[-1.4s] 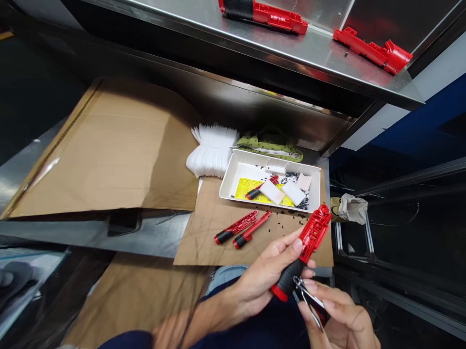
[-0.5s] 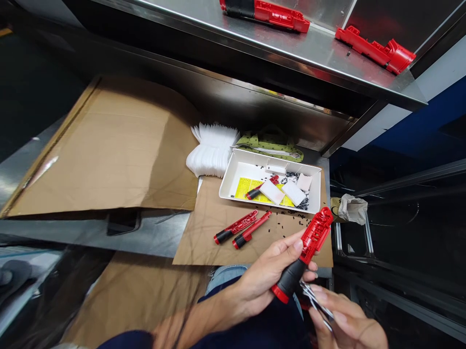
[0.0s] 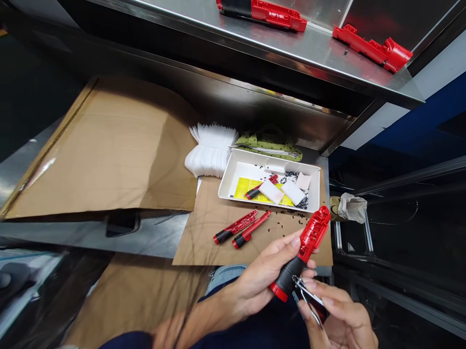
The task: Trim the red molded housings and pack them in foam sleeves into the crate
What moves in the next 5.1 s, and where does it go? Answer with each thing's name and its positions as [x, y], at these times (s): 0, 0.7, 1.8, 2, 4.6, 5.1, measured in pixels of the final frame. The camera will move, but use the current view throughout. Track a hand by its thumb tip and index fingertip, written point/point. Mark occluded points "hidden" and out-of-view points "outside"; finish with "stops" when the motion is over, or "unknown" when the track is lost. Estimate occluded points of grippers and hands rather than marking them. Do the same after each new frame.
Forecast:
red housing with black grip: [301, 253] [301, 253] [297, 250] [269, 247] hidden [222, 218]
metal nail clipper: [309, 300] [322, 298] [354, 272] [329, 250] [282, 242] [282, 242]
left hand: [308, 237]/[317, 242] [303, 235]/[309, 244] [296, 231]/[312, 245] [265, 247]/[277, 233] unknown
right hand: [304, 301]/[318, 306] [321, 309]/[339, 310] [347, 272]/[365, 270] [322, 251]/[329, 245] unknown

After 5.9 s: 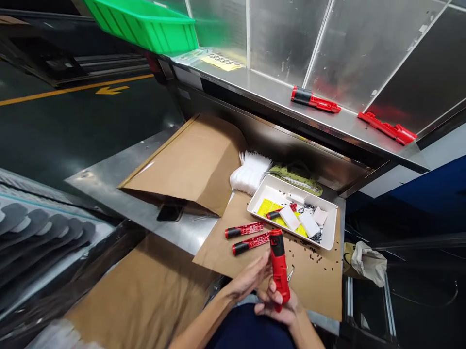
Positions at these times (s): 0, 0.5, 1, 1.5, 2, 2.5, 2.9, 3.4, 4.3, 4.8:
red housing with black grip: [279, 265] [271, 265] [274, 275] [279, 277] [279, 279] [280, 280] [281, 279] [281, 272] stops
left hand: [266, 253]/[282, 247] [282, 254]/[287, 259] [291, 263]/[292, 272] [297, 264]/[294, 276] [297, 264]/[297, 276] [299, 267]/[298, 278] [299, 265]/[300, 276] [297, 259]/[294, 273] [289, 267]/[292, 280] [291, 259]/[295, 272]
right hand: [273, 278]/[270, 296] [316, 251]/[311, 241] [300, 263]/[303, 262] [300, 265]/[302, 266] [304, 269]/[301, 266] [305, 270]/[303, 268] [306, 267]/[304, 269] [307, 258]/[304, 258] [294, 280]/[294, 276] [303, 270]/[294, 260]

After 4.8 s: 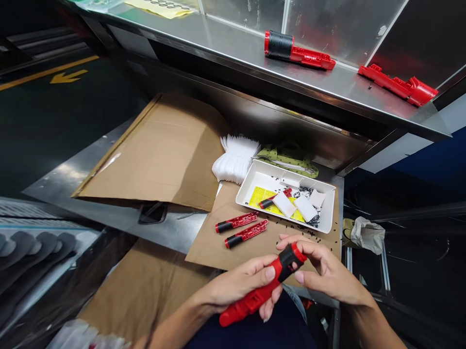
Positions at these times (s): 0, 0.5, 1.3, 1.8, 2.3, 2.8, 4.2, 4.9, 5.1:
red housing with black grip: [264, 284] [261, 283] [262, 277] [266, 278] [266, 278] [264, 275] [271, 279] [269, 274] [263, 258]
left hand: [277, 269]/[286, 274] [278, 265]/[286, 271] [276, 261]/[285, 262] [281, 275]/[285, 276] [283, 271]/[292, 269] [278, 263]/[287, 267] [285, 262]/[293, 263] [263, 239]/[266, 242] [247, 237]/[247, 227]
right hand: [293, 278]/[283, 264] [287, 265]/[283, 261] [304, 256]/[300, 240] [289, 277]/[289, 271] [291, 276]/[284, 264] [292, 275]/[283, 260] [302, 266]/[291, 260] [294, 231]/[287, 242] [286, 228]/[284, 242]

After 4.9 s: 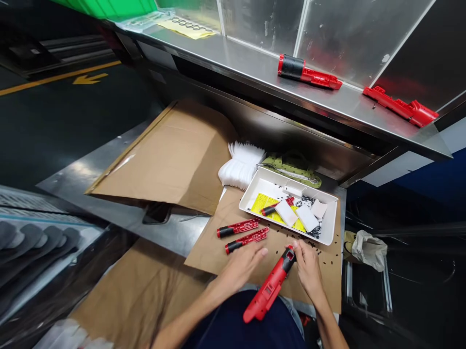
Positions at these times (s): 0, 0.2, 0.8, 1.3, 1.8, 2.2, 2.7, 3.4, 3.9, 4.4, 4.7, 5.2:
red housing with black grip: [247, 240] [247, 240] [255, 237] [246, 293] [247, 299] [250, 301] [251, 300] [254, 296] [244, 283] [247, 289] [249, 292] [251, 298]
red housing with black grip: [271, 283] [264, 266] [271, 248] stops
left hand: [265, 247]/[267, 250] [248, 244]/[248, 233] [257, 242]/[267, 232] [264, 257]/[287, 273] [271, 274]/[295, 271] [274, 276]/[294, 279] [274, 275]/[293, 278] [276, 270]/[293, 254] [263, 262]/[285, 270] [267, 275]/[296, 270] [273, 274]/[296, 267] [275, 273]/[293, 274]
right hand: [295, 240]/[288, 252] [287, 237]/[284, 251] [278, 254]/[265, 252] [289, 275]/[277, 252] [285, 291]/[283, 288] [287, 287]/[281, 287] [289, 286]/[284, 290] [296, 277]/[291, 272] [294, 277]/[288, 268] [282, 287]/[275, 289] [286, 285]/[279, 285] [287, 288]/[281, 286]

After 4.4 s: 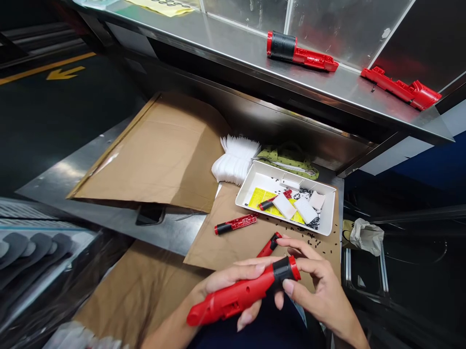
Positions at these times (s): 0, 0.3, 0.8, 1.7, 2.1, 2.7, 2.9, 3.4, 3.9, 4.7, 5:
red housing with black grip: [235, 225] [235, 225] [235, 225] [235, 225] [235, 225] [235, 225] [235, 225] [235, 225] [240, 230] [243, 294] [246, 295]
red housing with black grip: [244, 292] [247, 294] [249, 299] [246, 286] [246, 289] [244, 279] [240, 275] [249, 244] stops
left hand: [266, 272]/[295, 264] [272, 270]/[295, 261] [274, 269]/[293, 268] [267, 260]/[290, 265] [271, 258]/[291, 250] [268, 252]/[290, 257] [264, 249]/[287, 252] [259, 243]/[261, 227] [240, 231]/[242, 230] [263, 258]/[282, 277] [271, 266]/[290, 270]
right hand: [282, 283]/[275, 285] [287, 281]/[279, 281] [288, 284]/[281, 282] [277, 295]/[271, 271] [282, 271]/[282, 271] [294, 257]/[286, 259] [305, 245]/[299, 243] [299, 247]/[295, 251] [294, 249]/[289, 251] [292, 278]/[288, 243] [292, 278]/[290, 272]

